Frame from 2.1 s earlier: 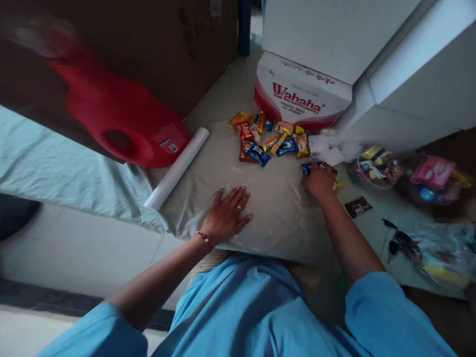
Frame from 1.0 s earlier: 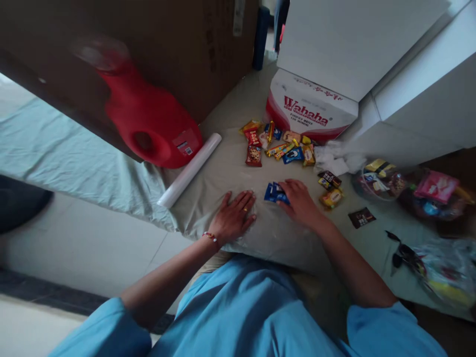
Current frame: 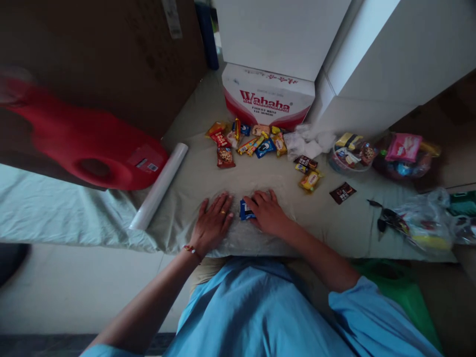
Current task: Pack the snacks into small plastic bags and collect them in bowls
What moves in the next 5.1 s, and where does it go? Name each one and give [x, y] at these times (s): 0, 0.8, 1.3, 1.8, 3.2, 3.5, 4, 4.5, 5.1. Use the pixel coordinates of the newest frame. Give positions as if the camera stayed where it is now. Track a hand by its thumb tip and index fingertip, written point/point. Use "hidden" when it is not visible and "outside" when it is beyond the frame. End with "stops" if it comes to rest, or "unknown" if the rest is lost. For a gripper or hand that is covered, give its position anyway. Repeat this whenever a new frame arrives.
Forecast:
blue snack packets: [247, 209] [254, 209] [254, 209] [254, 209] [251, 209] [252, 206] [244, 202] [258, 212] [246, 206]
small clear plastic bag: [251, 214] [249, 206] [251, 213] [246, 201] [239, 210] [249, 207] [247, 201] [259, 212] [244, 206]
left hand: [232, 214]/[233, 197] [212, 219]/[223, 216] [230, 242]/[234, 232] [218, 210]/[212, 206] [230, 207]/[225, 207] [248, 198]/[245, 201] [260, 218]/[265, 212] [254, 209]/[256, 211] [248, 207]/[242, 193]
right hand: [251, 219]/[244, 198] [276, 216]/[272, 219] [270, 195]/[270, 198] [280, 186]/[278, 188] [256, 216]/[250, 220] [257, 220]/[247, 223] [268, 214]/[267, 209] [266, 206]/[266, 208] [250, 199]/[246, 200]

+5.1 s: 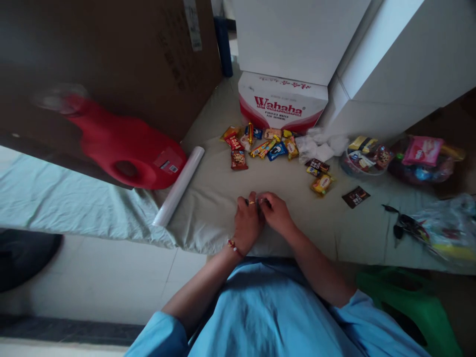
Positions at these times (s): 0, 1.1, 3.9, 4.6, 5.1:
blue snack packets: [260, 206] [373, 151] [374, 155] stops
small clear plastic bag: [260, 206] [374, 151] [374, 155] stops
small clear plastic bag: hidden hidden [304, 220] [253, 226] [301, 180]
yellow snack packet: [321, 184] [321, 184] [321, 184] [313, 204] [296, 219]
dark brown snack packet: [318, 166] [318, 166] [318, 166] [314, 182] [298, 201]
left hand: [260, 208]/[254, 194] [235, 226]/[230, 218] [298, 209]/[296, 214] [250, 221]/[248, 226] [292, 182]/[294, 183]
right hand: [262, 200]/[258, 201] [383, 141]/[375, 140] unknown

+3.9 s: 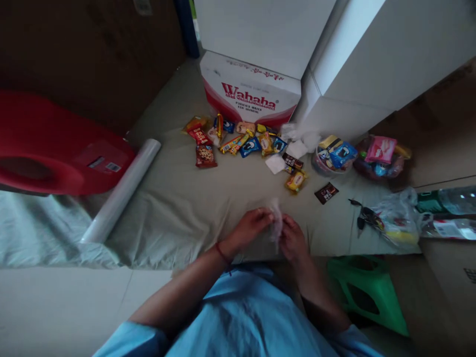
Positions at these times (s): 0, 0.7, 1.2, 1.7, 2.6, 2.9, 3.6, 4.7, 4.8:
small clear plastic bag: [276, 222] [221, 232] [275, 179] [238, 151] [266, 248] stops
yellow snack packet: [296, 181] [286, 204] [271, 225] [259, 197] [239, 165] stops
dark brown snack packet: [292, 163] [288, 181] [272, 202] [263, 174] [250, 151] stops
dark brown snack packet: [326, 193] [326, 193] [326, 193] [326, 193] [289, 175] [268, 155] [271, 160] stops
left hand: [270, 211]/[268, 216] [217, 227]/[216, 232] [266, 181]/[268, 182] [242, 151]/[240, 155] [260, 244]/[269, 238] [260, 247]/[268, 241] [260, 248]/[270, 240] [259, 244]/[262, 246] [258, 243]/[260, 247]

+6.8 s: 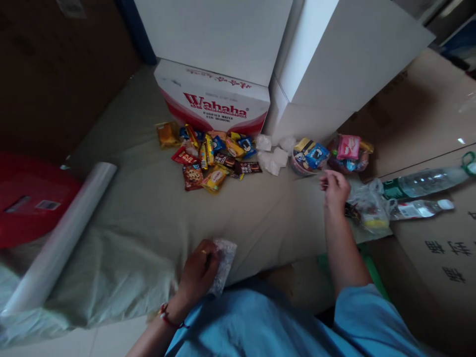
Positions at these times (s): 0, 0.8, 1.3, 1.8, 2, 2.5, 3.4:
blue snack packets: [316, 156] [316, 156] [316, 156] [316, 156] [316, 156] [343, 163] [358, 148]
small clear plastic bag: [222, 264] [223, 262] [224, 259] [224, 255] stops
clear bowl of mixed snacks: [309, 159] [309, 159] [309, 159] [309, 159] [309, 159] [334, 165] [349, 150]
bowl of snacks with pink packet: [350, 155] [348, 144] [346, 136] [344, 126] stops
right hand: [327, 171]/[323, 171] [348, 155]/[347, 155] unknown

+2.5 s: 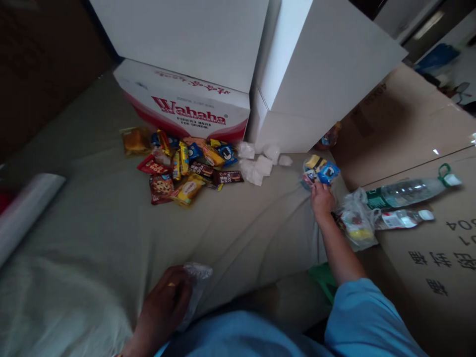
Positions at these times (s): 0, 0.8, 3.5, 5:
blue snack packets: [327, 173] [340, 158] stops
small clear plastic bag: [196, 285] [195, 283] [210, 264] [214, 263]
clear bowl of mixed snacks: [319, 175] [332, 159] stops
left hand: [186, 281]/[189, 283] [191, 270]/[189, 271] [187, 248]/[187, 255] [203, 227]/[207, 230]
right hand: [314, 187]/[313, 185] [307, 184]/[304, 182] [219, 275]/[224, 267] [240, 258]/[243, 260]

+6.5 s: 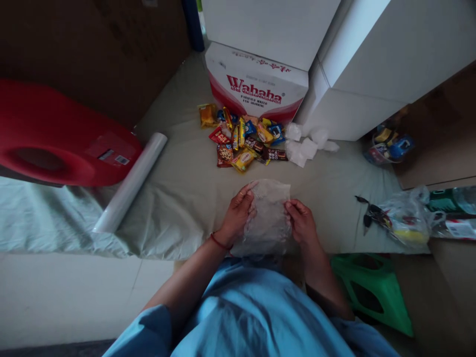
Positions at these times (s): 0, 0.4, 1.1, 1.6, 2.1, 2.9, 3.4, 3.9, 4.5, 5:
small clear plastic bag: [266, 216] [266, 217] [275, 226] [273, 230] [273, 234] [274, 233] [270, 227] [271, 221] [272, 204] [272, 217]
left hand: [256, 191]/[258, 183] [253, 196]/[255, 188] [272, 207]/[271, 215] [274, 214]/[275, 218] [277, 221]/[275, 224] [279, 217]/[274, 220] [269, 216]/[264, 223] [259, 217]/[254, 214] [251, 194]/[247, 190] [269, 222]/[250, 223]
right hand: [288, 203]/[284, 205] [287, 205]/[284, 200] [292, 216]/[282, 211] [295, 216]/[290, 209] [279, 216]/[277, 220] [286, 217]/[284, 221] [280, 220]/[284, 204] [296, 202]/[295, 205] [299, 205]/[297, 205] [279, 206]/[280, 214]

